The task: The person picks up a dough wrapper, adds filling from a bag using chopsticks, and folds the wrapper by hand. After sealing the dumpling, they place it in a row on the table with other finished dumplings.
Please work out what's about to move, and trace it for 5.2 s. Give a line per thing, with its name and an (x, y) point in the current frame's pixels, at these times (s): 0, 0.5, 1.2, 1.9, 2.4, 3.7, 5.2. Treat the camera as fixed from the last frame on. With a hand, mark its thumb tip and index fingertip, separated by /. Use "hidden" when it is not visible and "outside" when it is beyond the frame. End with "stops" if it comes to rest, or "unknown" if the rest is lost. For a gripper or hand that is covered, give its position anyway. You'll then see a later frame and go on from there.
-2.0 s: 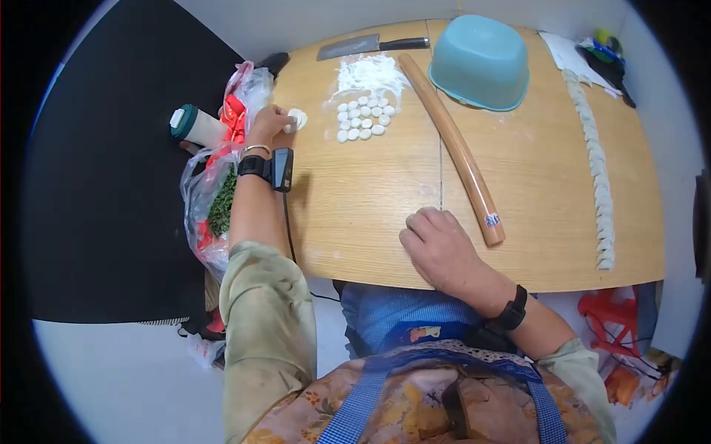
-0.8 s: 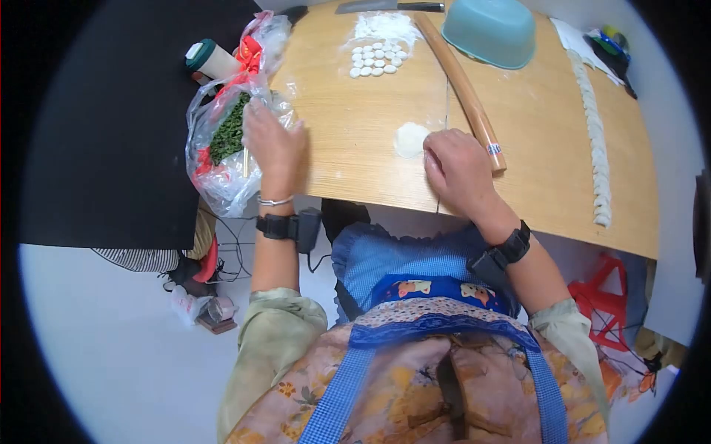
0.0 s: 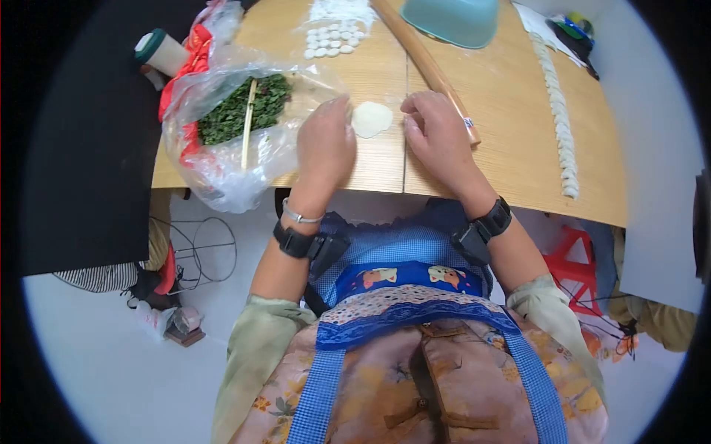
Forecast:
round dough wrapper: (371, 119) (368, 118) (366, 121) (366, 104) (360, 112) (291, 229) (246, 254)
clear plastic bag of green filling: (242, 120) (245, 120) (245, 120) (245, 120) (245, 120) (231, 130) (214, 118)
pair of wooden chopsticks: (248, 124) (248, 124) (248, 124) (248, 124) (248, 124) (248, 117) (286, 76)
left hand: (346, 121)/(346, 98) (342, 140)/(335, 115) (355, 124)/(351, 109) (354, 113)/(354, 108) (346, 106)/(343, 100) (280, 233)/(281, 222) (232, 242)/(214, 247)
right hand: (409, 118)/(412, 112) (383, 107)/(383, 91) (378, 113)/(376, 103) (379, 101)/(372, 90) (369, 104)/(364, 103) (250, 108)/(247, 106) (272, 77)/(275, 90)

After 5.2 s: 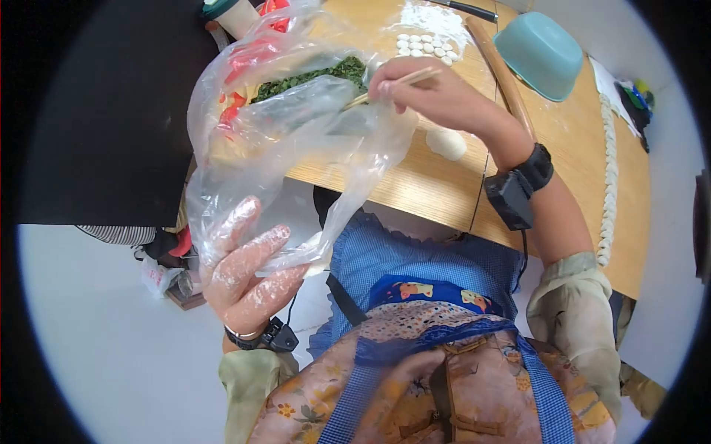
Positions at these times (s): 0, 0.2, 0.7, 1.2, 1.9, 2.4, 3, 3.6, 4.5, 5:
round dough wrapper: (314, 270) (312, 267) (313, 243) (314, 224) (305, 94) (314, 107) (329, 101) (310, 94) (302, 98) (302, 102)
clear plastic bag of green filling: (306, 111) (305, 110) (308, 110) (322, 112) stops
pair of wooden chopsticks: (391, 87) (429, 53) (415, 106) (431, 78) (411, 81) (420, 76) (412, 80) (414, 79) (420, 86) (405, 99)
left hand: (308, 259)/(292, 265) (307, 256)/(295, 262) (315, 199)/(316, 189) (304, 232)/(308, 219) (287, 89)/(305, 80) (293, 100)/(309, 92) (312, 96)/(329, 90) (304, 94)/(313, 85) (288, 97)/(302, 87) (289, 100)/(303, 92)
right hand: (382, 86)/(377, 99) (421, 36)/(410, 60) (376, 117)/(379, 140) (424, 78)/(410, 82) (413, 68)/(403, 68) (422, 61)/(410, 62) (419, 64)/(401, 68) (425, 66)/(403, 63) (419, 75)/(406, 77) (399, 92)/(387, 92)

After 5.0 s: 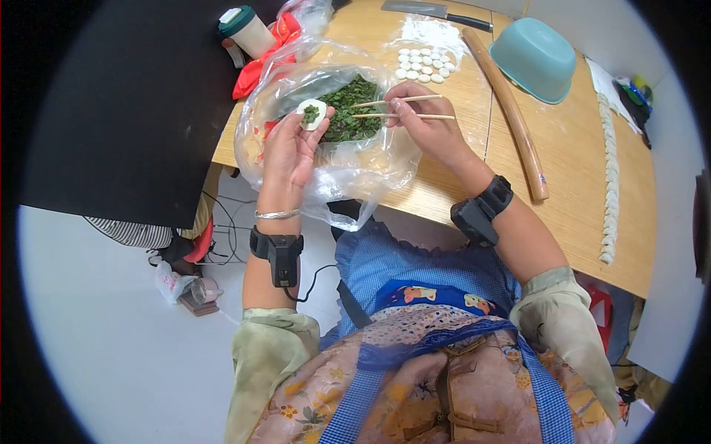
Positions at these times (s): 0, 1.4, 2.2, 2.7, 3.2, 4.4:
round dough wrapper: (311, 113) (316, 116) (535, 103) (538, 121) stops
pair of wooden chopsticks: (403, 109) (401, 111) (379, 119) stops
left hand: (300, 112)/(312, 104) (315, 112)/(320, 105) (531, 92)/(543, 102) (519, 92)/(539, 114) (527, 101)/(546, 118) (541, 123)/(545, 118)
right hand: (395, 102)/(386, 103) (396, 105)/(388, 99) (554, 138)/(561, 123) (546, 144)/(553, 134) (547, 144)/(555, 140) (549, 144)/(558, 142)

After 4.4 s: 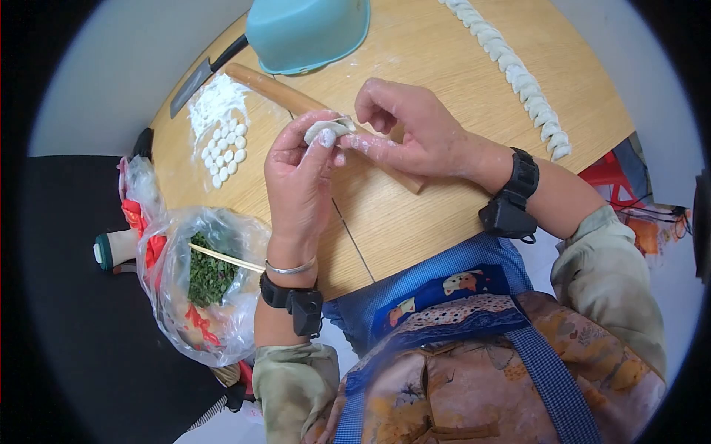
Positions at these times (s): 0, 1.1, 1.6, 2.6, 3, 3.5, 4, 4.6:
round dough wrapper: (329, 130) (334, 135) (339, 135) (342, 140) (347, 144) (349, 146) (353, 148) (350, 130)
left hand: (325, 132)/(329, 113) (337, 134)/(334, 112) (347, 142)/(342, 119) (349, 148)/(348, 122) (355, 154)/(354, 126) (357, 156)/(355, 130) (360, 156)/(355, 124) (345, 137)/(347, 117)
right hand: (356, 144)/(370, 121) (361, 151)/(367, 136) (361, 147)/(367, 137) (363, 148)/(368, 142) (363, 151)/(371, 142) (365, 152)/(372, 140) (365, 156)/(379, 137) (361, 137)/(373, 129)

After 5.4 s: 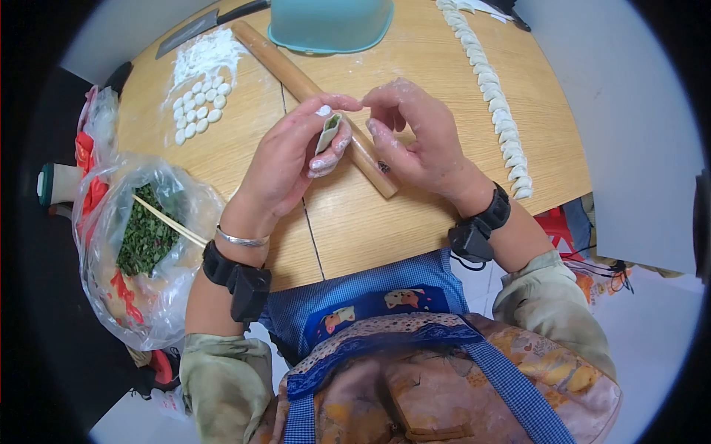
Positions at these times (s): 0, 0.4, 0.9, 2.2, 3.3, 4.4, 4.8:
round dough wrapper: (329, 133) (336, 146) (344, 114) (338, 111) (341, 116) (320, 110) (331, 117)
left hand: (324, 108)/(357, 107) (322, 96)/(362, 104) (350, 125)/(361, 110) (342, 115)/(359, 102) unknown
right hand: (373, 128)/(365, 104) (353, 147)/(348, 128) (372, 127)/(372, 99) (375, 131)/(372, 109) (378, 140)/(363, 106) (375, 139)/(357, 111) (358, 145)/(367, 129)

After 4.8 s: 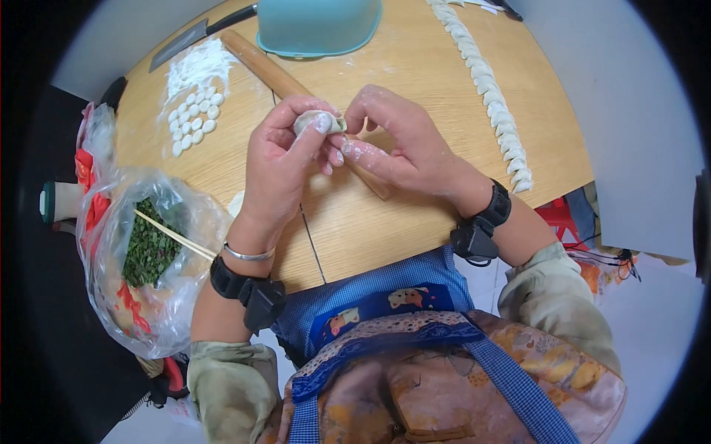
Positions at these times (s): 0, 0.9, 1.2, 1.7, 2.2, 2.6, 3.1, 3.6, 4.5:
round dough wrapper: (319, 122) (328, 127) (336, 134) (338, 136) (339, 144) (343, 153) (346, 146) (356, 148) (356, 151)
left hand: (324, 118)/(332, 113) (335, 124)/(341, 113) (341, 133)/(346, 118) (346, 136)/(350, 120) (349, 147)/(352, 126) (352, 160)/(354, 134) (349, 154)/(354, 134) (354, 149)/(364, 140) (354, 153)/(361, 149)
right hand: (348, 149)/(356, 131) (351, 142)/(363, 137) (353, 148)/(372, 137) (357, 150)/(363, 140) (354, 153)/(354, 143) (356, 141)/(357, 150) (358, 134)/(368, 150) (362, 118)/(370, 144) (355, 128)/(367, 145)

